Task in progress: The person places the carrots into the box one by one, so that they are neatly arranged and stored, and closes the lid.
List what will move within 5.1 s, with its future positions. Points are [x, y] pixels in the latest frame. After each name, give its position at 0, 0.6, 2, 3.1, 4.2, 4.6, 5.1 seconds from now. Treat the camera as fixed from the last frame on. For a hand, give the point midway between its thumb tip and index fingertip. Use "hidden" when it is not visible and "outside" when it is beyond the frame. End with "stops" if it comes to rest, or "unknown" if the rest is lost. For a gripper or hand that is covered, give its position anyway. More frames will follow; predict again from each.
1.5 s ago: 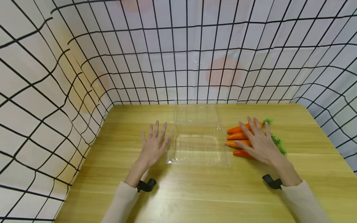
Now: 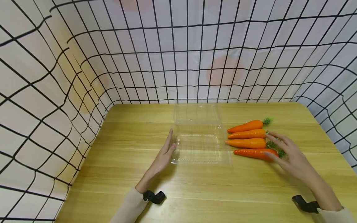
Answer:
reddish-orange carrot: [258, 154] [258, 154] [258, 157] [247, 138] [210, 132] [204, 133] [201, 134]
right hand: [267, 144] [267, 154] [263, 157] [255, 139] [215, 132] [210, 133] [206, 134]

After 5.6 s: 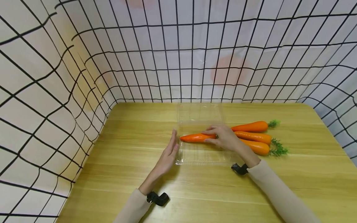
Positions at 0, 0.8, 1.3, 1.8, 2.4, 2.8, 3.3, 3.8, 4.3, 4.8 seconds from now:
reddish-orange carrot: [200, 138] [199, 138] [199, 138] [199, 137] [199, 137] [199, 140] [199, 147] stops
right hand: [205, 137] [204, 137] [204, 137] [204, 137] [204, 136] [206, 133] [218, 129] [229, 130] [236, 131] [244, 135]

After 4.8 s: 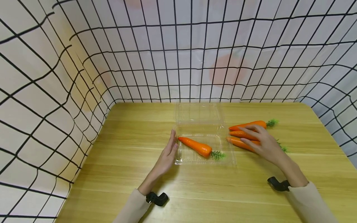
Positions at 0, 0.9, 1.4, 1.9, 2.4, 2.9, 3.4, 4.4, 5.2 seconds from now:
light orange carrot: [244, 144] [244, 144] [248, 144] [249, 145] [249, 146] [248, 146] [252, 138] [239, 128] [215, 132]
right hand: [243, 134] [250, 139] [252, 142] [252, 143] [252, 146] [253, 145] [257, 139] [247, 131] [222, 134]

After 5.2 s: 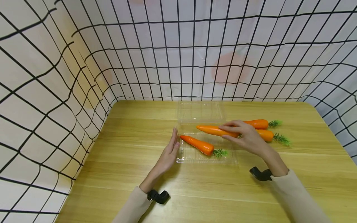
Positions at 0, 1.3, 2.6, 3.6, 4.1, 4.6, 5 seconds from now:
light orange carrot: [219, 131] [203, 134] [199, 136] stops
right hand: [224, 133] [206, 135] [203, 136] [203, 134] [212, 130] [238, 128] [251, 130]

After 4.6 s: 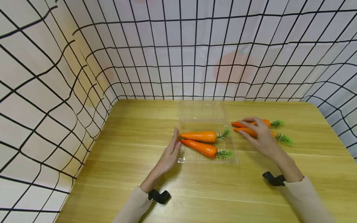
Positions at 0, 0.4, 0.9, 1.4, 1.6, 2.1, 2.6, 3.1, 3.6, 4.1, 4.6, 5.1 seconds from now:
slender orange carrot: [251, 132] [251, 132] [251, 132] [256, 133] [256, 134] [255, 135] [255, 133] [255, 130] [253, 126] [238, 124] [221, 126] [213, 128]
right hand: [240, 128] [253, 130] [257, 133] [260, 134] [260, 135] [257, 136] [258, 135] [259, 133] [258, 127] [244, 126] [227, 128] [219, 130]

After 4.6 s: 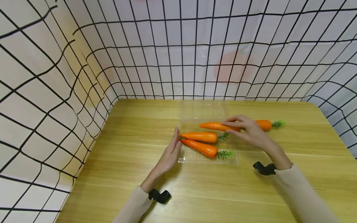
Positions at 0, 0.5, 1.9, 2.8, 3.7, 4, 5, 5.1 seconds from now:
slender orange carrot: [221, 126] [214, 128] [204, 134] stops
right hand: [227, 128] [219, 129] [210, 134] [208, 134] [208, 134] [207, 133] [229, 124] [231, 124]

